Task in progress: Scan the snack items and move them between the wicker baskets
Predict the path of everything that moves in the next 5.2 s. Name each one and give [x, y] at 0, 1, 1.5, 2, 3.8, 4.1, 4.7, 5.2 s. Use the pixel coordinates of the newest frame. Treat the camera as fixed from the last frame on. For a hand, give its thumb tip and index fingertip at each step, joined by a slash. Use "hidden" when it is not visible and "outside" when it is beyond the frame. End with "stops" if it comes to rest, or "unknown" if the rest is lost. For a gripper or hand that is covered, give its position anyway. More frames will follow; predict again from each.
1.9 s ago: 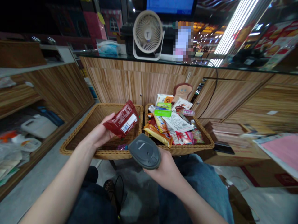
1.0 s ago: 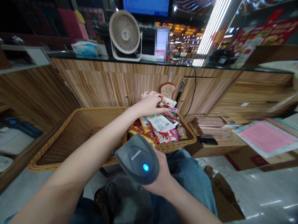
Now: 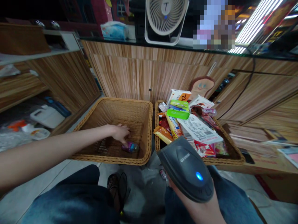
gray barcode scanner: [187, 170] [176, 162] [167, 160] [155, 167] outside outside outside outside
small colorful candy bottle: [130, 147] [136, 115] [130, 121] [130, 124] [164, 120] stops
left hand: [127, 148]/[129, 140] [130, 118]/[134, 118] [127, 119]/[133, 124] [124, 120]/[137, 127] [176, 217]/[175, 213] unknown
right hand: [168, 180]/[171, 168] [163, 176]/[167, 170] [157, 175]/[159, 169] [151, 180]/[153, 178] [288, 185]/[275, 182] outside unknown

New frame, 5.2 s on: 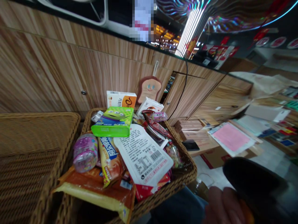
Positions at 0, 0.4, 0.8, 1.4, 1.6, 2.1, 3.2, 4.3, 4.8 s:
small clear-wrapped snack: outside outside [212, 214] [192, 180] stops
white printed pouch: [143, 156] [143, 156] [143, 156] [143, 156] [143, 156] [143, 156] [143, 156] [162, 188] hidden

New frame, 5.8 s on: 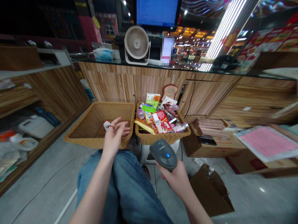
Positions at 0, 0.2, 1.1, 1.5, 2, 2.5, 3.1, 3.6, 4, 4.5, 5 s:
gray barcode scanner: [163, 154] [164, 155] [162, 148] [157, 143] [157, 143] [162, 146] [169, 147] [174, 148] [172, 147] stops
small colorful candy bottle: [141, 114] [141, 114] [139, 116] [141, 117] [139, 114] [128, 112] [118, 120] stops
white printed pouch: [108, 126] [115, 128] stops
bright green snack pack: [150, 106] [150, 106] [150, 106] [150, 106] [150, 106] [150, 106] [150, 106] [155, 106] [158, 118] [157, 120] [143, 114]
left hand: [125, 123]/[121, 118] [137, 122]/[133, 113] [136, 116]/[133, 117] [137, 115]/[135, 119] [132, 112]/[134, 116] [119, 112]/[127, 112] [152, 115]/[150, 104] [154, 112]/[155, 104] [153, 127]/[154, 117] [152, 128]/[153, 118] [133, 115]/[133, 112]
right hand: [158, 162]/[160, 167] [158, 163]/[160, 167] [156, 157]/[159, 164] [151, 152]/[154, 156] [152, 152]/[154, 157] [156, 154]/[158, 159] [163, 154]/[165, 161] [167, 156]/[169, 162] [165, 156]/[167, 162] [163, 156]/[166, 164] [163, 157]/[167, 165]

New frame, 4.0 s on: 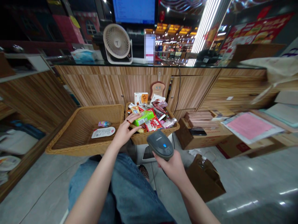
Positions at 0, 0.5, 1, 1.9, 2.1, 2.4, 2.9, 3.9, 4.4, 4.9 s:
bright green snack pack: [144, 118] [143, 119] [127, 114] [104, 135] stops
orange packet with yellow edge: [141, 130] [141, 130] [141, 130] [136, 120] [135, 118] [136, 121] [138, 124] hidden hidden hidden
orange snack bar with blue lettering: [136, 111] [136, 111] [136, 111] [136, 111] [136, 111] [136, 111] [136, 111] [136, 111] [129, 124] [130, 116]
left hand: [141, 127]/[142, 116] [140, 127]/[141, 118] [119, 117]/[120, 114] [140, 125]/[146, 120] [138, 119]/[139, 114] [132, 120]/[131, 116] [135, 125]/[133, 119] [127, 123]/[121, 114] [134, 125]/[130, 120] [130, 119]/[123, 112]

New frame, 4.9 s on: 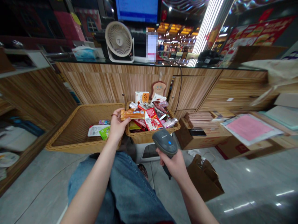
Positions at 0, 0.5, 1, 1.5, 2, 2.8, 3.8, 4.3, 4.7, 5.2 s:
gray barcode scanner: [165, 141] [161, 140] [163, 139] [163, 139] [164, 139] [169, 142] [159, 146] [159, 147] [160, 147] [170, 147]
red and white snack packet: [152, 119] [152, 119] [152, 119] [152, 119] [152, 119] [152, 119] [141, 115] [130, 115] [106, 133] [106, 133]
left hand: [131, 118]/[124, 111] [132, 120]/[127, 113] [131, 120]/[129, 117] [130, 119]/[127, 116] [123, 117]/[120, 114] [144, 120]/[158, 115] [140, 124]/[140, 108] [131, 121]/[126, 106] [130, 119]/[128, 105] [170, 125]/[167, 119]
right hand: [156, 150]/[159, 157] [153, 148]/[157, 157] [155, 147]/[156, 152] [156, 147]/[158, 153] [156, 147]/[158, 154] [160, 149]/[163, 155] [155, 155]/[159, 161] [155, 156]/[158, 162] [155, 156]/[159, 162] [164, 156]/[168, 162]

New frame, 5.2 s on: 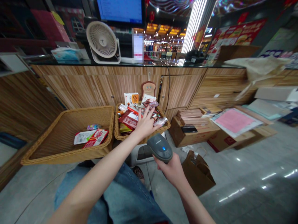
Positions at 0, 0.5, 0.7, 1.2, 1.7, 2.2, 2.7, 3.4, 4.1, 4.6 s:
gray barcode scanner: [160, 147] [161, 147] [158, 146] [155, 147] [150, 146] [147, 145] [148, 146] [151, 145] stops
small clear-wrapped snack: [161, 121] [145, 115] [128, 113] [129, 119] [128, 124] [126, 123] [109, 121] hidden hidden hidden
dark red packet with white barcode: [130, 119] [130, 119] [130, 119] [130, 119] [130, 119] [130, 119] [130, 119] [130, 119] [129, 125] [122, 122]
left hand: [160, 125]/[157, 119] [147, 118]/[145, 112] [131, 117]/[129, 111] [126, 121]/[127, 115] [127, 126]/[130, 120] [125, 125]/[129, 119] [117, 118]/[109, 110] [131, 127]/[131, 114] [126, 132]/[129, 116] [123, 127]/[125, 111]
right hand: [154, 157]/[158, 162] [155, 156]/[158, 161] [152, 156]/[155, 160] [149, 156]/[153, 161] [145, 157]/[148, 160] [142, 155]/[145, 158] [143, 156]/[146, 158] [146, 155]/[149, 160] stops

